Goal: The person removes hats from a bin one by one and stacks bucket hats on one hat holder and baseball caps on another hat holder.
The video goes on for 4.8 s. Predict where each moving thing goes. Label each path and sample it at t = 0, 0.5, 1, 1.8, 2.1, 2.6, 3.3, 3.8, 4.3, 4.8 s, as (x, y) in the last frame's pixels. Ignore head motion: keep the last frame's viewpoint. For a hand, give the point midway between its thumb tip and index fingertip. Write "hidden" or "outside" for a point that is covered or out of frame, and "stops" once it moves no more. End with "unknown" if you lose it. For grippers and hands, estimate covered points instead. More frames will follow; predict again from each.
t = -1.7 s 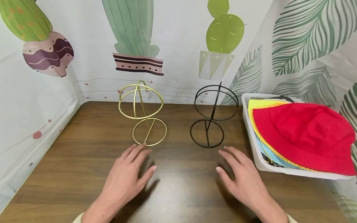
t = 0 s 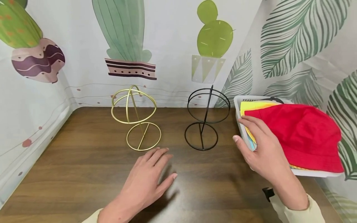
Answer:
left hand: (170, 165) (186, 165) (200, 167) (219, 167) (228, 166) (246, 166) (259, 166) (257, 166) (256, 164) (255, 163)
right hand: (231, 129) (261, 113) (291, 103) (324, 97) (325, 97) (328, 99) (326, 102) (317, 106) (315, 111) (317, 109)

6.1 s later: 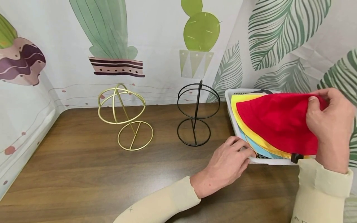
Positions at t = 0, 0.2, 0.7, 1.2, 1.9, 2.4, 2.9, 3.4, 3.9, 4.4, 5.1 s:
red bucket hat: (284, 122) (287, 120) (290, 118) (291, 119) (285, 119) (280, 119) (272, 118) (268, 117) (263, 117) (253, 118) (238, 112)
left hand: (246, 157) (246, 157) (246, 157) (246, 157) (246, 157) (247, 157) (246, 156) (239, 157) (228, 148) (223, 142) (212, 135)
right hand: (312, 95) (315, 94) (322, 91) (327, 91) unknown

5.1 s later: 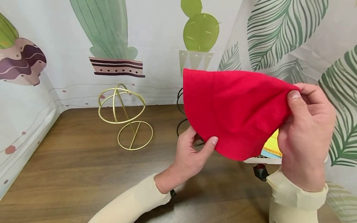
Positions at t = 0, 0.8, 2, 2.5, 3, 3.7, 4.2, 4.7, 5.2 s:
red bucket hat: (237, 111) (223, 107) (208, 129) (211, 131) (206, 132) (206, 131) (205, 131) (202, 129) (207, 129)
left hand: (211, 134) (194, 133) (191, 150) (200, 161) (205, 164) (200, 161) (201, 157) (201, 156) (196, 150)
right hand: (285, 87) (266, 97) (218, 151) (205, 159) (205, 156) (205, 154) (208, 150) (203, 148) (210, 144)

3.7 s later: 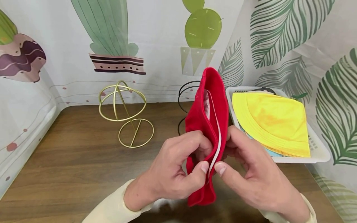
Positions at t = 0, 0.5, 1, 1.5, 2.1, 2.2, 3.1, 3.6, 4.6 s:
red bucket hat: (208, 130) (207, 130) (204, 128) (209, 128) (218, 111) (219, 110) (215, 104) (214, 91) (209, 89)
left hand: (202, 160) (203, 157) (203, 155) (198, 149) (169, 127) (164, 123) (132, 93) (134, 90) (128, 105)
right hand: (208, 153) (210, 149) (205, 147) (212, 143) (249, 128) (256, 124) (283, 99) (279, 93) (262, 88)

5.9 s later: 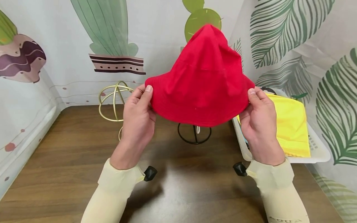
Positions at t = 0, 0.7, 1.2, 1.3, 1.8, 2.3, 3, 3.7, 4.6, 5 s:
red bucket hat: (204, 81) (203, 91) (202, 95) (201, 96) (197, 98) (196, 101) (196, 106) stops
left hand: (150, 86) (162, 93) (164, 98) (164, 99) (162, 101) (163, 104) (166, 108) (167, 110) (165, 109) (166, 105)
right hand: (243, 84) (235, 97) (228, 101) (227, 102) (224, 103) (221, 105) (215, 114) (214, 115) (213, 114) (216, 107)

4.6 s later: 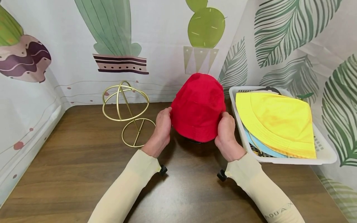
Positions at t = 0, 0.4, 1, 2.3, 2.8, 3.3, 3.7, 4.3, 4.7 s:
left hand: (168, 109) (169, 105) (174, 104) (195, 111) (216, 130) (228, 140) (236, 144) (245, 150) (248, 152)
right hand: (216, 114) (219, 107) (223, 101) (269, 83) (293, 81) (305, 84) (305, 89) (301, 96) (295, 101)

